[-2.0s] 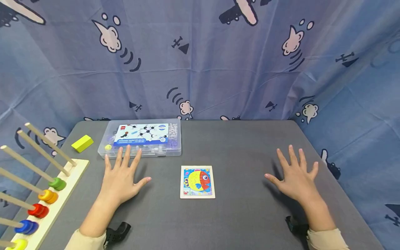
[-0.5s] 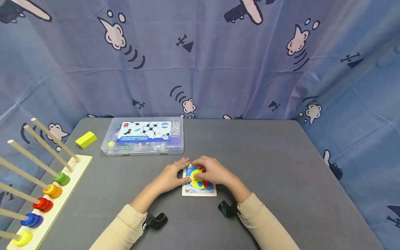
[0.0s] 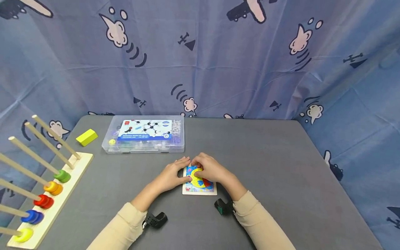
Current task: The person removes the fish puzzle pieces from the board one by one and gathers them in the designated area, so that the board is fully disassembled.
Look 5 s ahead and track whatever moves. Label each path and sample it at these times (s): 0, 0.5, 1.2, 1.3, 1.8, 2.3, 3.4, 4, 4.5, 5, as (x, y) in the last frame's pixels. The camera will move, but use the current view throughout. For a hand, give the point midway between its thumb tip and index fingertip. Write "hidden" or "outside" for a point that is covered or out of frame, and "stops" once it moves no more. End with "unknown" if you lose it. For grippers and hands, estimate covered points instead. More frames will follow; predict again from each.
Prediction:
blue corner puzzle piece with yellow tab: (191, 170) (191, 170) (191, 169) (193, 168) (209, 160) (230, 155) stops
right hand: (200, 170) (199, 170) (200, 169) (201, 168) (217, 160) (239, 154) (243, 152) (226, 156) (205, 168) (203, 172)

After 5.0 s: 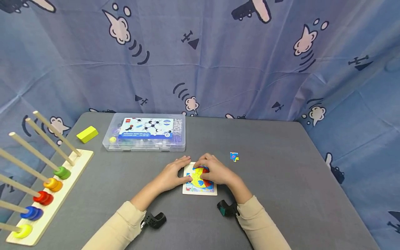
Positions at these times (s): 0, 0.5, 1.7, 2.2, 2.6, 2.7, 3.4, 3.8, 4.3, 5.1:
yellow, red and blue edge puzzle piece: (199, 169) (200, 170) (210, 163) (232, 156) (244, 156) (248, 156) stops
right hand: (204, 172) (204, 171) (216, 162) (238, 156) (251, 155) (254, 155) (256, 157) (256, 157) (254, 153) (224, 159)

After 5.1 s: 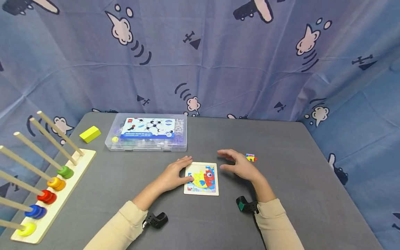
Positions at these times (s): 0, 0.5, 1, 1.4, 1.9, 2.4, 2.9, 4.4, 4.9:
blue and red corner puzzle piece: (210, 170) (210, 170) (210, 171) (210, 171) (210, 170) (212, 168) (228, 164) (265, 159) (264, 159)
right hand: (225, 159) (213, 169) (214, 174) (214, 174) (215, 169) (217, 166) (234, 162) (270, 158) (271, 157)

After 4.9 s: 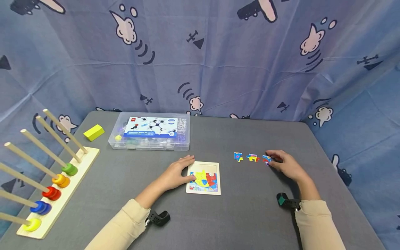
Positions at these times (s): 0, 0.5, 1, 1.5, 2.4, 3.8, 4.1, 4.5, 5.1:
blue and yellow fish-tail puzzle piece: (196, 177) (196, 177) (196, 177) (196, 177) (196, 177) (223, 169) (234, 169) (241, 168) (241, 169)
right hand: (274, 157) (263, 156) (230, 164) (207, 172) (201, 177) (227, 169) (238, 168) (245, 168) (245, 168)

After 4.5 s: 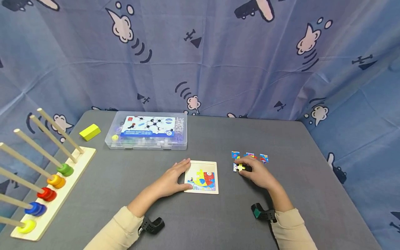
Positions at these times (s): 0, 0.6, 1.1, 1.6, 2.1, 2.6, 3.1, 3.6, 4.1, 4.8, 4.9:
yellow fish-body puzzle piece: (201, 176) (201, 176) (201, 176) (201, 176) (201, 176) (201, 176) (201, 176) (201, 175) (202, 173) (217, 169) (223, 169)
right hand: (243, 167) (243, 167) (244, 165) (232, 167) (215, 173) (207, 174) (208, 175) (209, 175) (208, 173) (225, 168) (230, 167)

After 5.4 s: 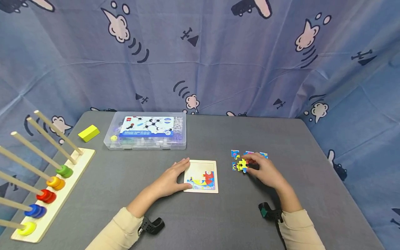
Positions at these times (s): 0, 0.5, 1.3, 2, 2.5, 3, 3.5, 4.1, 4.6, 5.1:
yellow fish-body puzzle piece: (243, 165) (251, 167) (251, 167) (251, 167) (251, 167) (251, 167) (251, 167) (251, 167) (251, 167) hidden
red fish-mouth puzzle piece: (209, 176) (209, 176) (209, 176) (209, 176) (209, 176) (209, 176) (209, 176) (209, 177) (221, 171) (250, 169)
right hand: (250, 163) (258, 165) (259, 165) (239, 167) (220, 172) (214, 177) (215, 176) (216, 175) (227, 170) (255, 168)

